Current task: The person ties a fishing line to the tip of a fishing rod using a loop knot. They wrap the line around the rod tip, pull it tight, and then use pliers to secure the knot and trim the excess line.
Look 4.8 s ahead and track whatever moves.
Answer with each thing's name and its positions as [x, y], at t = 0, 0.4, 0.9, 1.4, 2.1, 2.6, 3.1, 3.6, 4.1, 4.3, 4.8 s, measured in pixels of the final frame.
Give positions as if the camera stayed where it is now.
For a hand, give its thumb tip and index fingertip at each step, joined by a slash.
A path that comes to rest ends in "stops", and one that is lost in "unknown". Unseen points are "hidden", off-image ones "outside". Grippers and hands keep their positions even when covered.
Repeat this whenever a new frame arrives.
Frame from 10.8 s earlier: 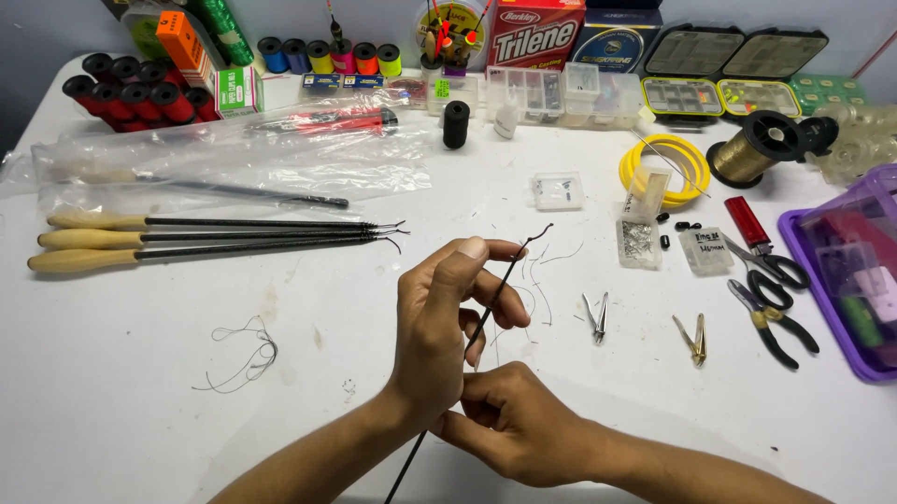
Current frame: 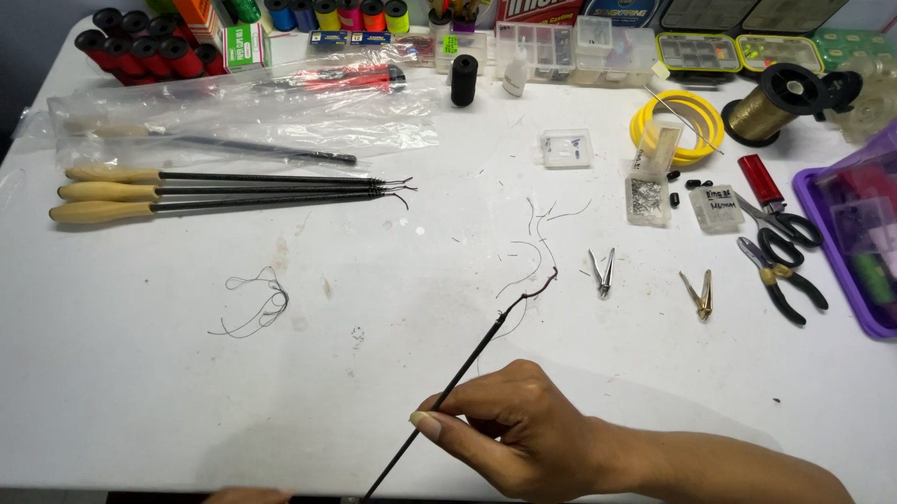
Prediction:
thin black fishing rod with cord tip: [440, 400] [485, 384] [527, 335] [579, 317] [566, 323] [564, 328] [571, 316] [580, 297] [587, 315] stops
thin fishing line strand: hidden hidden [590, 367] [649, 290] [607, 307] [600, 310] [598, 309] [605, 310] hidden hidden hidden
right hand: [421, 419]/[473, 448] [455, 423]/[469, 453] [661, 373]/[642, 339] [697, 324]/[715, 278] [629, 324]/[648, 313] [614, 319]/[630, 313] [613, 320]/[635, 308] [637, 306]/[611, 248] [622, 313]/[616, 300] [618, 312]/[617, 303] [607, 313]/[612, 302]

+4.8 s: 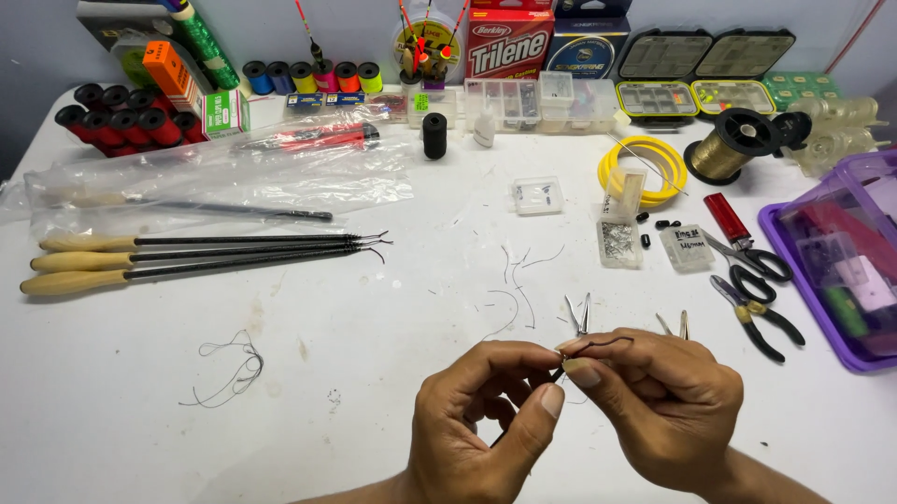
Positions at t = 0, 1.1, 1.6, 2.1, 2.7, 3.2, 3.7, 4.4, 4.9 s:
left hand: [552, 394]/[557, 365] [548, 396]/[561, 371] [561, 398]/[564, 378] [539, 373]/[549, 374] [535, 373]/[541, 370] [536, 368]/[539, 369] [536, 368]/[539, 370] [532, 367]/[537, 370] [535, 373]/[522, 342]
right hand: [576, 369]/[581, 357] [588, 374]/[581, 354] [579, 378]/[579, 369] [588, 379]/[587, 375] [589, 386]/[592, 381] [589, 381]/[592, 382] [585, 386]/[577, 375] [584, 383]/[576, 375] [570, 367]/[580, 377]

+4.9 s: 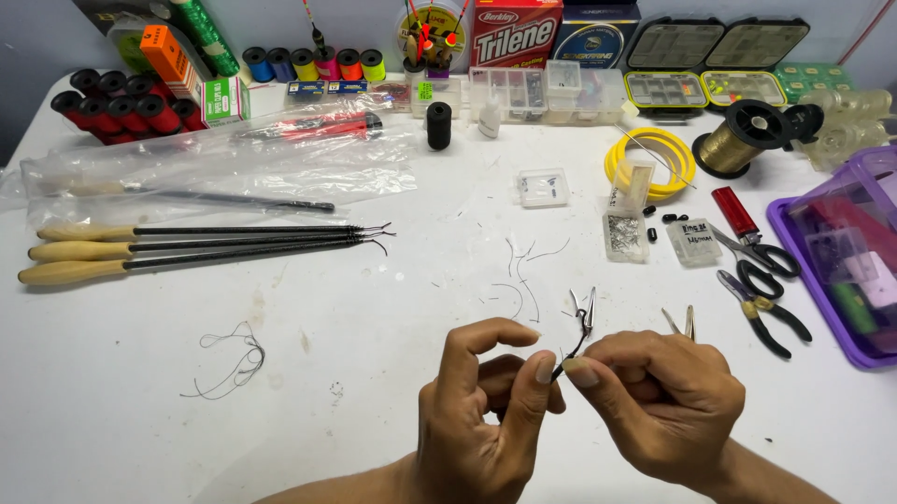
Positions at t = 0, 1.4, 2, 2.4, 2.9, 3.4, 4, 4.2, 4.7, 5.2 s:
thin black fishing rod with cord tip: [555, 374] [565, 361] [565, 368] [574, 367] [570, 370] [575, 371] [576, 370] [578, 372] [567, 385] [556, 367]
left hand: [546, 369]/[531, 337] [560, 376]/[573, 348] [565, 386]/[579, 362] [562, 381]/[586, 364] [570, 384]/[577, 357] [565, 383]/[581, 367] [571, 385]/[573, 386] [568, 382]/[583, 382] [594, 394]/[590, 383] [581, 376]/[580, 382]
right hand: [579, 362]/[589, 373] [664, 369]/[665, 368] [658, 369]/[660, 367] [657, 372]/[659, 370] [646, 388]/[649, 384] [663, 378]/[666, 375] [648, 382]/[651, 380] [651, 382]/[654, 379] [640, 382]/[641, 376] [678, 281]/[668, 261]

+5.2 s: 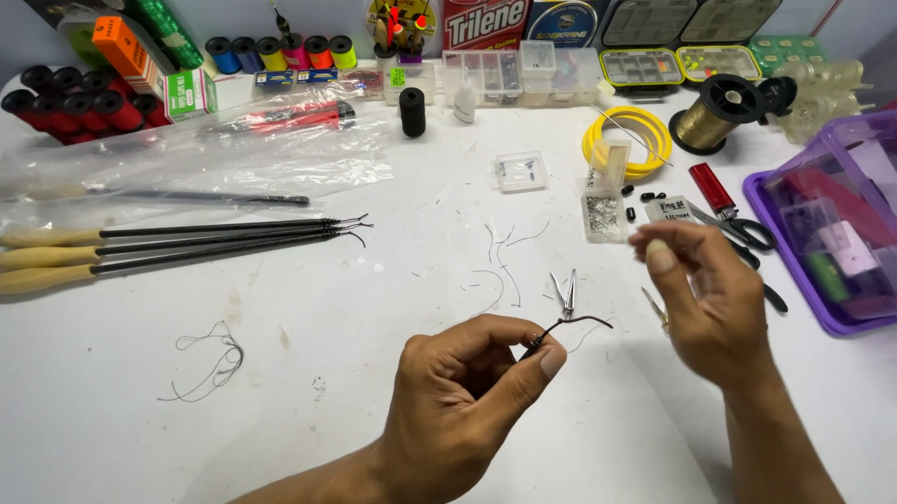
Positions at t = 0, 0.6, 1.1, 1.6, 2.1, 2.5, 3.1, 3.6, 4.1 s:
thin black fishing rod with cord tip: [530, 350] [521, 347] [521, 340] [514, 340] [511, 340] [511, 336] [517, 343] [524, 350] [519, 354]
gold metal nippers: [657, 311] [658, 304] [652, 345] [584, 353] [580, 354] [577, 352] [612, 257] [626, 310] [626, 310]
thin fishing line strand: [586, 340] [569, 358] [563, 363] [554, 361] [555, 360] [555, 360] [556, 359] [569, 355] [579, 351]
left hand: [554, 357]/[553, 363] [545, 354]/[543, 358] [544, 346]/[546, 352] [537, 343]/[541, 340] [532, 342]/[540, 335] [530, 339]/[539, 335] [542, 347]/[539, 353] [549, 356]/[548, 357] [556, 363]/[546, 352]
right hand: [653, 258]/[643, 239] [647, 282]/[659, 297] [665, 377]/[738, 271] [586, 404]/[651, 338] [583, 400]/[646, 346] [578, 395]/[640, 348] [598, 288]/[612, 243] [624, 338]/[572, 269] [613, 355]/[608, 360]

